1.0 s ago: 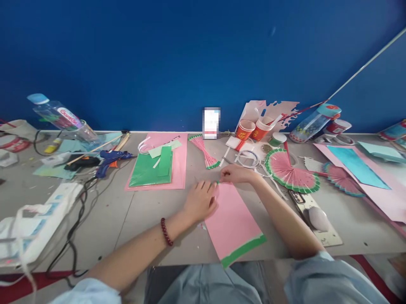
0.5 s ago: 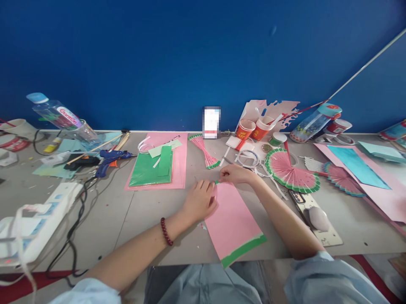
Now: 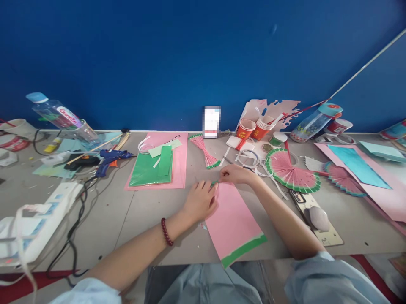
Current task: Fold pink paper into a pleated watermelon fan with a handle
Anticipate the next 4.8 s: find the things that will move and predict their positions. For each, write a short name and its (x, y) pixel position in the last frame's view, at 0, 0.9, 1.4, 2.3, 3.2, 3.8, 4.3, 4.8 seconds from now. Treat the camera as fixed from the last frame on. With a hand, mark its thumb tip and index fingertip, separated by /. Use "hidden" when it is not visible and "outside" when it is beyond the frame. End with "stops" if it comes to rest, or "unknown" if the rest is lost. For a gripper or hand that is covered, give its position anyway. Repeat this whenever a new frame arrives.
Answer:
left hand: (214, 197)/(218, 185) (214, 197)/(218, 185) (214, 197)/(218, 185) (215, 198)/(218, 185) (215, 198)/(215, 189) (214, 194)/(213, 183) (217, 191)/(213, 178) (213, 186)/(212, 179)
right hand: (222, 181)/(227, 182) (224, 179)/(230, 179) (225, 178)/(231, 177) (229, 191)/(218, 183) (234, 185)/(228, 181) (245, 175)/(241, 173) (228, 186)/(227, 184) (228, 186)/(230, 189)

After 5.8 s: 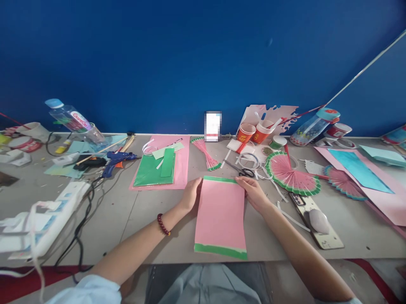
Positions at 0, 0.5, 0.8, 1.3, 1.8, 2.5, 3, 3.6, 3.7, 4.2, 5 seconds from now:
pink paper sheet with green edge strips: (221, 213) (229, 188) (219, 174) (216, 191) (216, 191) (215, 187) stops
left hand: (203, 177)/(206, 188) (217, 195)/(210, 198) (195, 175)/(193, 184) (188, 206)/(196, 200) (190, 211)/(196, 206) (188, 201)/(195, 197) (206, 210)/(203, 204) (243, 207)/(240, 205) (241, 204)/(240, 204) stops
right hand: (237, 179)/(237, 184) (254, 168)/(250, 169) (252, 169)/(255, 152) (251, 196)/(239, 193) (249, 197)/(238, 191) (246, 204)/(237, 197) (248, 202)/(239, 199) (248, 201)/(239, 198) (247, 201)/(240, 200) (244, 198)/(245, 201) (243, 198)/(245, 200)

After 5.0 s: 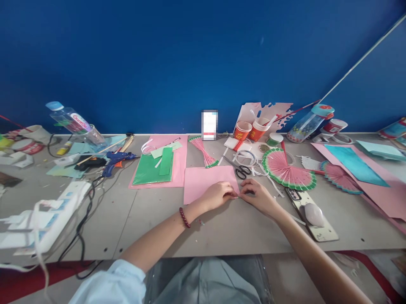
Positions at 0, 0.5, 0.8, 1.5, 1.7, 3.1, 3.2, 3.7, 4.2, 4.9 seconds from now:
left hand: (237, 198)/(238, 198) (236, 199)/(239, 200) (233, 196)/(239, 199) (235, 196)/(238, 198) (235, 197)/(234, 196) (213, 205)/(212, 198) (201, 205)/(203, 196) (188, 202)/(194, 203) (187, 202)/(193, 202) (191, 198)/(191, 198)
right hand: (240, 194)/(242, 196) (251, 196)/(242, 194) (250, 211)/(238, 198) (246, 215)/(234, 199) (246, 214)/(234, 199) (242, 214)/(231, 200) (242, 214)/(231, 200) (242, 214)/(232, 199) (239, 205)/(232, 195) (237, 195)/(237, 198)

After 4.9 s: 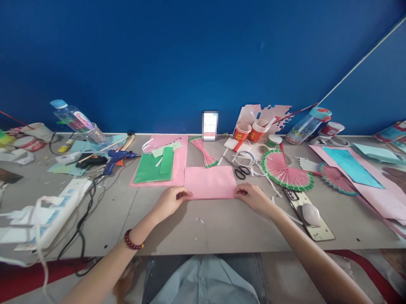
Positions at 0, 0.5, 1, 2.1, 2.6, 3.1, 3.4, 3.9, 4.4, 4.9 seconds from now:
left hand: (191, 196)/(191, 197) (189, 198)/(189, 198) (189, 199)/(191, 198) (216, 212)/(223, 209) (229, 220)/(230, 203) (226, 217)/(230, 203) (226, 217)/(229, 202) (227, 221)/(228, 204) (224, 220)/(224, 202) (225, 220)/(225, 202)
right hand: (236, 195)/(236, 198) (237, 195)/(238, 196) (237, 195)/(238, 196) (236, 194)/(239, 195) (237, 195)/(239, 195) (248, 196)/(240, 193) (241, 216)/(229, 201) (237, 217)/(229, 200) stops

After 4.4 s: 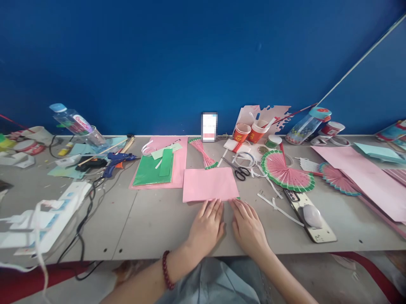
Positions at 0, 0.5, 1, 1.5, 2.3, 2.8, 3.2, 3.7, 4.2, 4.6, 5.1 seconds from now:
left hand: (225, 222)/(224, 204) (225, 222)/(225, 204) (219, 225)/(219, 204) (210, 225)/(212, 203) (200, 201)/(201, 203) (199, 201)/(197, 202) (198, 202)/(197, 201) (198, 202)/(197, 202) (198, 202)/(197, 202) (197, 205)/(203, 202) (206, 228)/(212, 209)
right hand: (237, 218)/(230, 201) (237, 218)/(228, 201) (237, 218)/(228, 201) (237, 218)/(229, 201) (235, 203)/(230, 199) (234, 198)/(232, 201) (235, 198)/(232, 198) (219, 217)/(211, 205) (219, 220)/(212, 205) (217, 219)/(210, 204) (220, 221)/(210, 205)

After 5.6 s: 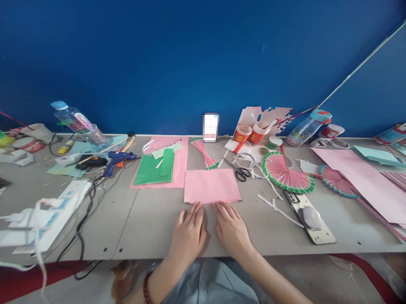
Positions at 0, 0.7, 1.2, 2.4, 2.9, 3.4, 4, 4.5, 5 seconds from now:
left hand: (200, 224)/(206, 207) (197, 227)/(200, 208) (201, 227)/(198, 204) (202, 225)/(201, 204) (194, 218)/(191, 199) (193, 221)/(196, 205) (198, 224)/(197, 207) (196, 221)/(197, 207) (193, 220)/(194, 205)

